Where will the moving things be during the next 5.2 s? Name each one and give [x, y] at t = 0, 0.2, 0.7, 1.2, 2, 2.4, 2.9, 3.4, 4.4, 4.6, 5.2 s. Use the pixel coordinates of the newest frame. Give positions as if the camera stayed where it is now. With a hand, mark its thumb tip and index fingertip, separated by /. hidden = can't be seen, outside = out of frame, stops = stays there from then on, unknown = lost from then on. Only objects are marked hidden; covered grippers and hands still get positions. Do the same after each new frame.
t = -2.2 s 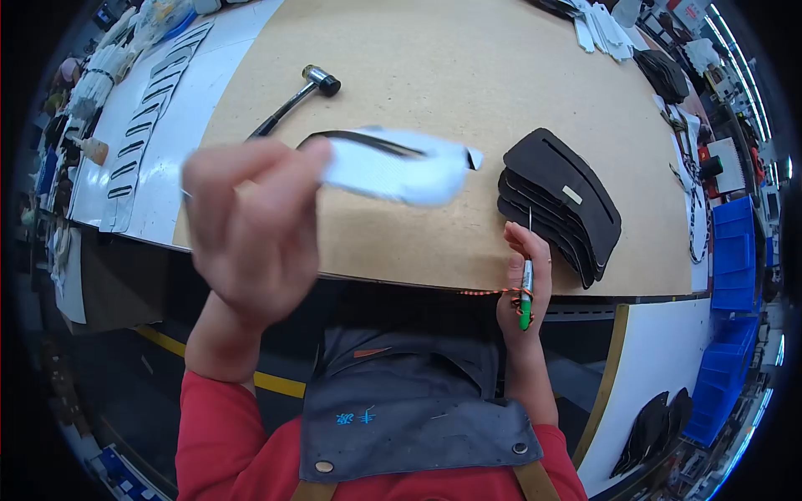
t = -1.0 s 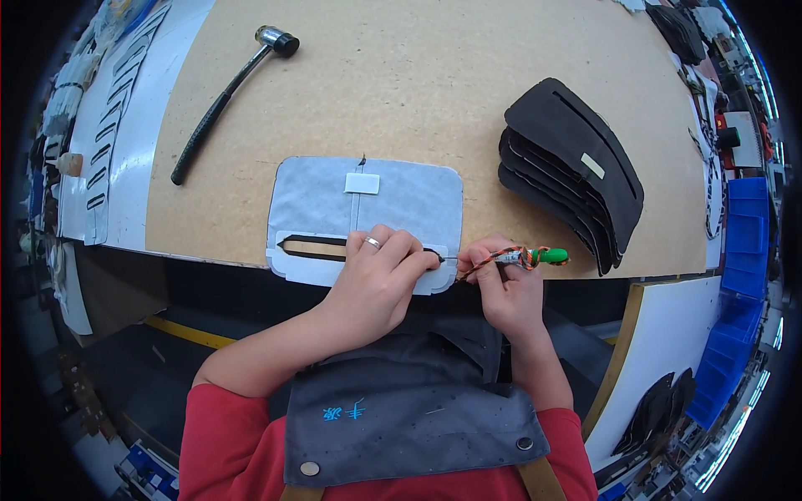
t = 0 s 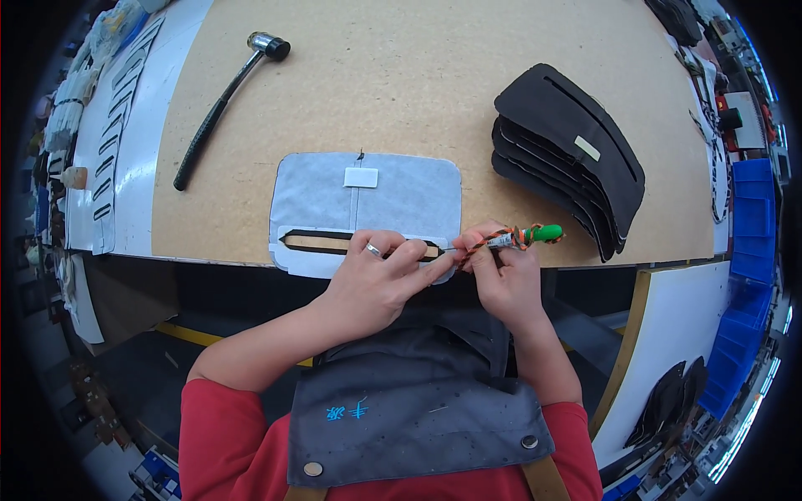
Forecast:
green-handled awl with orange cord: [511, 238] [528, 271] [524, 300] [505, 213] [482, 209] [463, 223] [473, 233] [478, 216] [434, 282] [433, 287] [438, 268]
slotted black panel with grey backing: [365, 217] [362, 217] [350, 238] [363, 215] [364, 209] [364, 216] [366, 219] [360, 216] [336, 193] stops
left hand: [403, 272]/[441, 255] [410, 270]/[425, 230] [240, 243]/[235, 225] [275, 175]/[276, 146] [278, 172]/[277, 152] [279, 182]/[276, 157] [280, 188]/[277, 161] [275, 183]/[270, 166] [364, 231]/[374, 216] [385, 239]/[401, 220] [364, 214]/[382, 169]
right hand: [468, 241]/[459, 243] [481, 247]/[482, 231] [473, 253]/[482, 244] [461, 177]/[464, 188] [452, 193]/[464, 177] [467, 207]/[471, 192] [464, 218]/[472, 204] [466, 199]/[477, 182] [425, 261]/[433, 256] [422, 265]/[429, 259] [422, 265]/[433, 237]

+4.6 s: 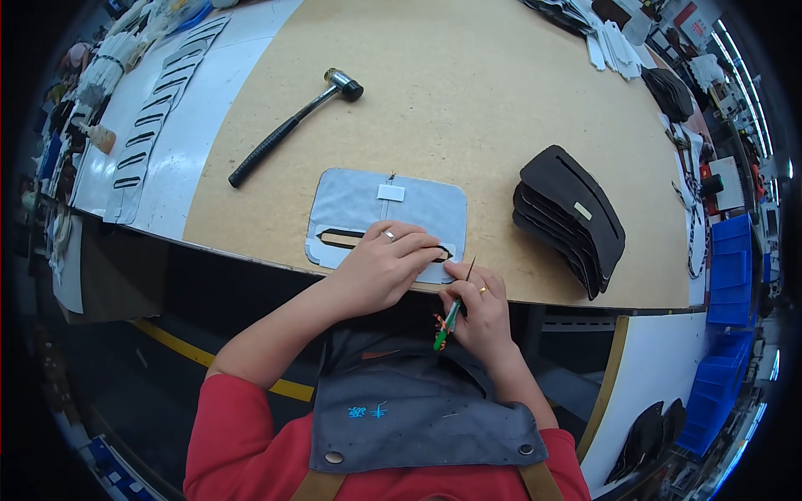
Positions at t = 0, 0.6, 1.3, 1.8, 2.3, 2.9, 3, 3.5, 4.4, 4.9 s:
green-handled awl with orange cord: [452, 313] [458, 297] [659, 255] [609, 232] [479, 214] hidden hidden hidden hidden [458, 267]
slotted black panel with grey backing: [387, 225] [386, 223] [596, 206] [578, 201] stops
slotted black panel with grey backing: hidden hidden [203, 39] [203, 39] [203, 39] [203, 39] [203, 39] [203, 39] [196, 55] [211, 84]
slotted black panel with grey backing: hidden hidden [210, 25] [210, 25] [210, 25] [210, 25] [210, 25] [210, 25] [207, 35] [270, 60]
bunch of four grey slotted panels: [133, 163] [133, 163] [133, 163] [133, 163] [133, 163] [214, 158] [184, 180] stops
bunch of five grey slotted panels: [169, 79] [169, 79] [169, 79] [169, 79] [169, 79] [169, 79] [169, 79] [170, 99] [196, 102] [196, 102]
left hand: [419, 268]/[437, 253] [409, 243]/[430, 209] [282, 200]/[281, 186] [292, 199]/[292, 191] [183, 123]/[174, 113] [215, 115]/[206, 104] [213, 76]/[202, 62] [205, 65]/[214, 48] [218, 49]/[221, 41] [228, 133]/[238, 95]
right hand: [444, 295]/[453, 289] [444, 295]/[459, 271] [655, 226]/[651, 230] [609, 206]/[616, 200] [459, 197]/[455, 182] [462, 255]/[461, 236] [460, 256]/[459, 237] [462, 258]/[459, 240] [453, 264]/[453, 242] [449, 243]/[447, 226]

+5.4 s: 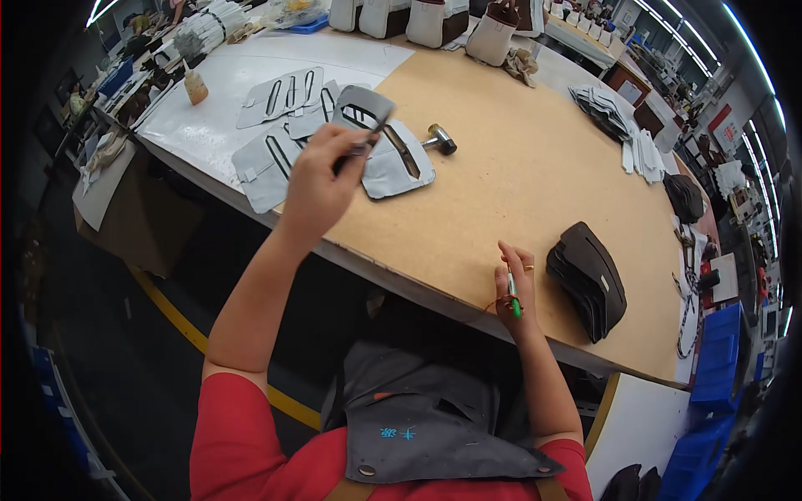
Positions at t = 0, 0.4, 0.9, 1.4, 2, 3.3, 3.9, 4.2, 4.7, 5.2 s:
green-handled awl with orange cord: [513, 292] [550, 308] [535, 284] [527, 272] [511, 348] [522, 320] [541, 289] [530, 280] [547, 322] [562, 315]
slotted black panel with grey backing: [358, 119] [427, 279] [431, 279] [429, 280] [432, 277] [435, 276] [437, 278] [434, 277] [434, 276] [464, 241]
left hand: [371, 157]/[377, 145] [456, 298]/[463, 281] [460, 311]/[472, 295] [457, 311]/[468, 299] [468, 305]/[471, 298] [463, 313]/[476, 298] [462, 300]/[476, 277] [454, 305]/[471, 296] [450, 284]/[466, 269] [431, 228]/[430, 238]
right hand: [504, 265]/[503, 247] [527, 288]/[521, 283] [514, 278]/[499, 284] [504, 270]/[493, 284] [491, 332]/[492, 321] [496, 305]/[498, 300] [520, 281]/[512, 287] [509, 278]/[500, 287] [521, 312]/[523, 307] [542, 304]/[536, 301]

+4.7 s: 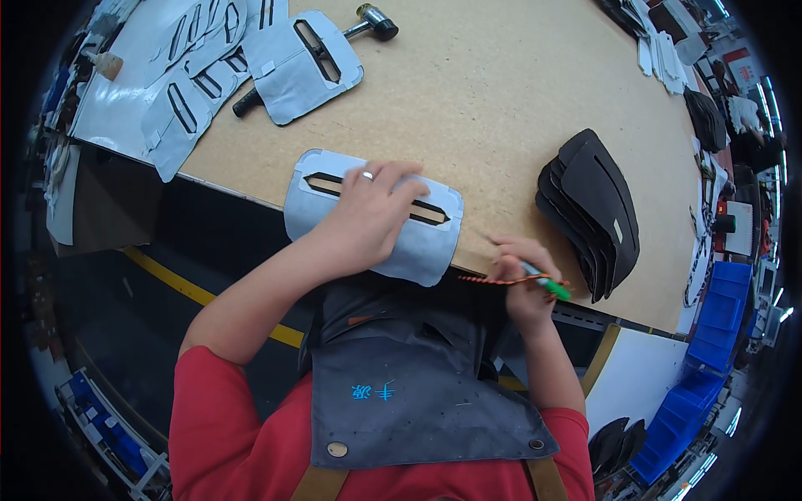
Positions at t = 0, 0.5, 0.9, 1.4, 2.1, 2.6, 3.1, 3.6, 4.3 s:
green-handled awl with orange cord: [536, 276] [557, 269] [523, 217] [519, 229] [509, 262] [511, 265] [521, 253] [498, 270] [526, 215]
slotted black panel with grey backing: [373, 217] [413, 162] [409, 166] [410, 165] [388, 176] stops
left hand: [403, 218]/[425, 197] [365, 147]/[369, 159] [422, 232]/[435, 220] [427, 235]/[438, 228] [420, 238]/[439, 214] [420, 239]/[439, 224] [423, 246]/[440, 231] [425, 252]/[447, 226] [425, 241]/[443, 207]
right hand: [501, 258]/[504, 251] [530, 251]/[523, 245] [495, 209]/[485, 215] [478, 228]/[479, 231] [478, 249]/[477, 243] [479, 250]/[479, 244] [482, 239]/[482, 230] [468, 243]/[470, 240] [497, 206]/[494, 214]

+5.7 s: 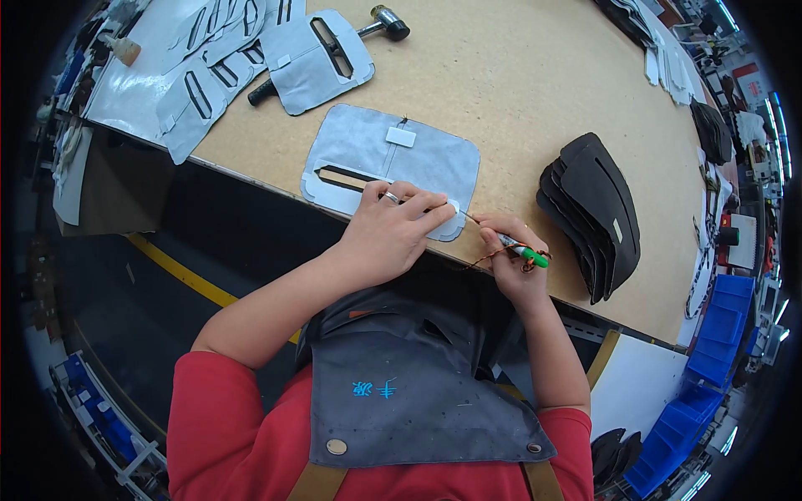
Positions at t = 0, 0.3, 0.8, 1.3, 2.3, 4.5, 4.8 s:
green-handled awl with orange cord: [515, 245] [519, 232] [464, 257] [544, 204] [526, 209] [487, 244] [492, 241]
slotted black panel with grey backing: [391, 170] [387, 164] [396, 168] [401, 191] [412, 192] [404, 194] [404, 196]
left hand: [414, 233]/[448, 212] [414, 228]/[443, 198] [439, 232]/[444, 187] [328, 138]/[335, 118] [339, 136]/[343, 114] [435, 243]/[455, 240] [427, 247]/[458, 238]
right hand: [481, 232]/[481, 225] [490, 216]/[487, 205] [453, 245]/[461, 230] [511, 178]/[506, 189] [505, 180]/[500, 186] [470, 231]/[478, 215] [473, 230]/[481, 215]

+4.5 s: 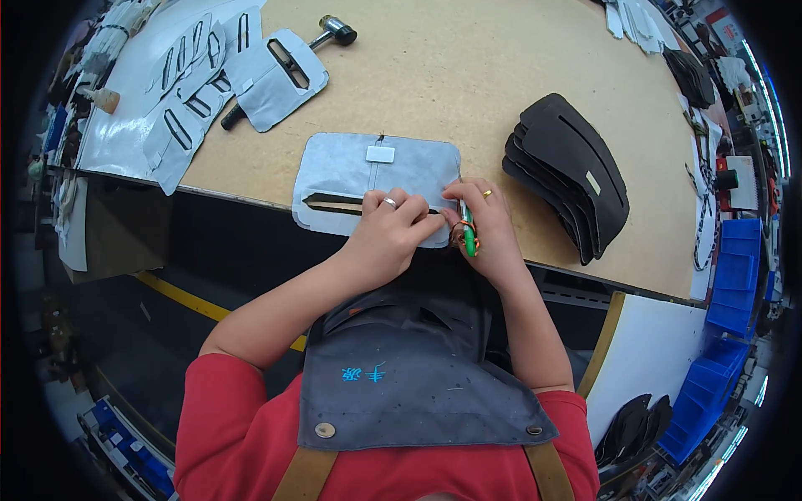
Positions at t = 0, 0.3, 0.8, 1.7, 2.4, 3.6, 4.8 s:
green-handled awl with orange cord: [466, 223] [471, 219] [483, 214] [521, 254] [512, 262] [526, 209] [630, 260]
slotted black panel with grey backing: [377, 188] [378, 190] [379, 188] [424, 196] [428, 201] [413, 188] [575, 159]
slotted black panel with grey backing: [278, 80] [278, 80] [278, 80] [278, 80] [278, 80] [278, 80] [312, 97]
left hand: [415, 230]/[434, 224] [408, 235]/[436, 221] [415, 231]/[437, 206] [350, 246]/[354, 194] [343, 241]/[352, 220] [331, 157]/[330, 136] [330, 133]/[338, 112]
right hand: [447, 212]/[451, 195] [450, 211]/[455, 196] [457, 213]/[464, 193] [511, 241]/[506, 221] [501, 250]/[497, 227] [500, 186]/[501, 182] [616, 227]/[617, 199]

